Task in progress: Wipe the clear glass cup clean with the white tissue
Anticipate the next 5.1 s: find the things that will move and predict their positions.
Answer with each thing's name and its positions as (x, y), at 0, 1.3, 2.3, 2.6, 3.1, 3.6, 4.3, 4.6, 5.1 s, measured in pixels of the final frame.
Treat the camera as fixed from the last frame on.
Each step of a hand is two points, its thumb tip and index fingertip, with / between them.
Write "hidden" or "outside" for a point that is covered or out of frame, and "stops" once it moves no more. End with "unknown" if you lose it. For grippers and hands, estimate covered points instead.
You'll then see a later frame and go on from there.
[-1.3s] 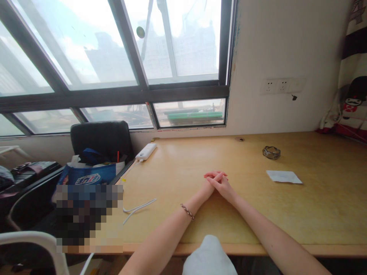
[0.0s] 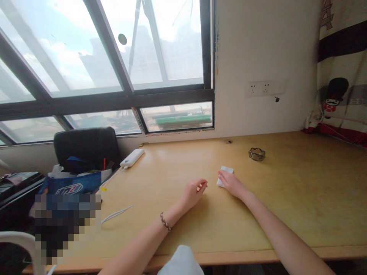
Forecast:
clear glass cup: (257, 154) (243, 148) (163, 160) stops
white tissue: (225, 176) hidden (215, 190) (216, 190) (217, 187) (204, 190) (147, 191) (150, 191) (150, 192)
left hand: (206, 185)/(208, 185) (245, 155)/(245, 153) (164, 164)/(165, 160) (164, 164)/(165, 161) (167, 164)/(168, 158) (215, 206)/(215, 193) (153, 196)/(159, 189) (154, 199)/(160, 191) (157, 199)/(162, 189)

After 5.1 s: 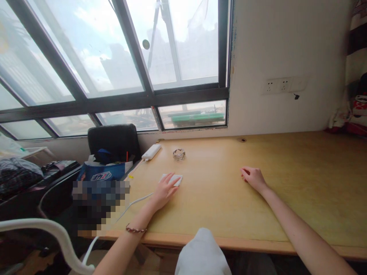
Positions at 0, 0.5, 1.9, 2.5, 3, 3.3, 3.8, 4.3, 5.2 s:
white tissue: (171, 180) (170, 179) (170, 179) (170, 179) (170, 179) (170, 179) (179, 170) (219, 167) (223, 164)
left hand: (177, 187)/(181, 179) (219, 161)/(225, 165) (223, 167)/(228, 174) (222, 166)/(228, 174) (218, 166)/(215, 164) (205, 165)/(195, 160) (210, 168)/(203, 162) (216, 170)/(218, 168) (224, 170)/(222, 162)
right hand: (242, 170)/(241, 174) (218, 163)/(216, 174) (213, 170)/(216, 179) (214, 170)/(216, 179) (226, 163)/(223, 176) (231, 161)/(226, 173) (228, 162)/(225, 174) (226, 167)/(224, 170) (227, 164)/(228, 162)

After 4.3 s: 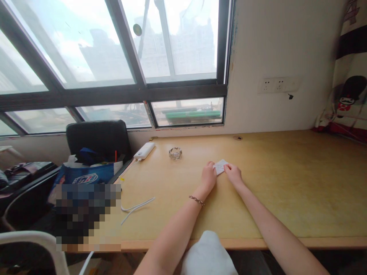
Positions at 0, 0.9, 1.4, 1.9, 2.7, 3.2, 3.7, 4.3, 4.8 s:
clear glass cup: (175, 153) (175, 153) (175, 153) (175, 153) (214, 161) (219, 165) (218, 164) (211, 161) (216, 164)
white tissue: (220, 167) (227, 163) (221, 167) (220, 168) (218, 169) (220, 164) (222, 164) (215, 171) (218, 173)
left hand: (216, 169)/(218, 166) (225, 169)/(223, 161) (218, 165)/(213, 155) (181, 155)/(177, 151) (215, 172)/(215, 169) (215, 164)/(213, 165) (215, 167)/(216, 170) (215, 168)/(215, 168) (219, 173)/(217, 167)
right hand: (225, 166)/(223, 168) (228, 162)/(228, 161) (222, 165)/(222, 163) unknown

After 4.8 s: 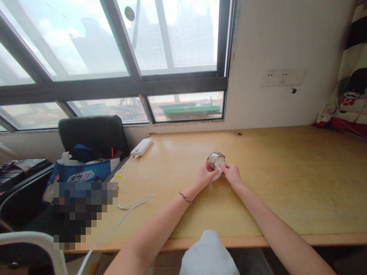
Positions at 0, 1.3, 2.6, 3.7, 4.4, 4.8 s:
clear glass cup: (216, 161) (215, 164) (218, 164) (220, 164) (215, 169) (220, 163)
left hand: (219, 170)/(217, 165) (218, 170)/(217, 169) (212, 161)/(219, 166) (221, 169)/(221, 166) (210, 162)/(212, 174) (219, 168)/(221, 168)

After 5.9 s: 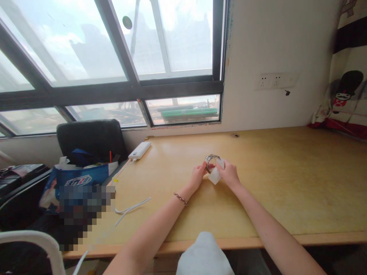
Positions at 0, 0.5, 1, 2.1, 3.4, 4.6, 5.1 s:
clear glass cup: (213, 163) (216, 164) (213, 167) (213, 170) (227, 158) (217, 169) (219, 166)
white tissue: (216, 173) (216, 175) (212, 177) (215, 178) (219, 162) (198, 165) (215, 167)
left hand: (205, 162)/(213, 166) (216, 170)/(218, 165) (206, 162)/(213, 171) unknown
right hand: (217, 164)/(219, 165) (220, 164)/(218, 173) (215, 169)/(214, 175) (215, 167)/(217, 171) (226, 162)/(224, 161) (218, 165)/(219, 167) (221, 162)/(221, 165)

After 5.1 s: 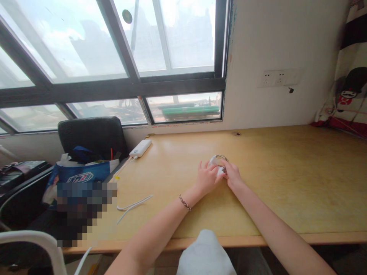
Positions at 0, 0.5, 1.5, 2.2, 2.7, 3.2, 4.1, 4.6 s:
clear glass cup: (221, 164) (221, 165) (219, 168) (218, 168) (217, 168) (217, 167) (217, 163) (209, 166)
white tissue: (216, 165) (213, 158) (213, 160) (211, 159) (211, 160) (212, 162) (199, 152) (209, 164)
left hand: (223, 175)/(223, 168) (216, 171)/(220, 168) (219, 169)/(218, 176) (217, 170)/(219, 167) (213, 167)/(214, 172) (216, 171)/(220, 171) (210, 163)/(211, 154) (205, 159)/(212, 162)
right hand: (222, 161)/(222, 164) (223, 159)/(222, 164) (222, 160)/(218, 163) (220, 161)/(218, 165) (220, 161)/(218, 163) (219, 161)/(218, 165) (223, 157)/(221, 163) (209, 174)/(210, 161)

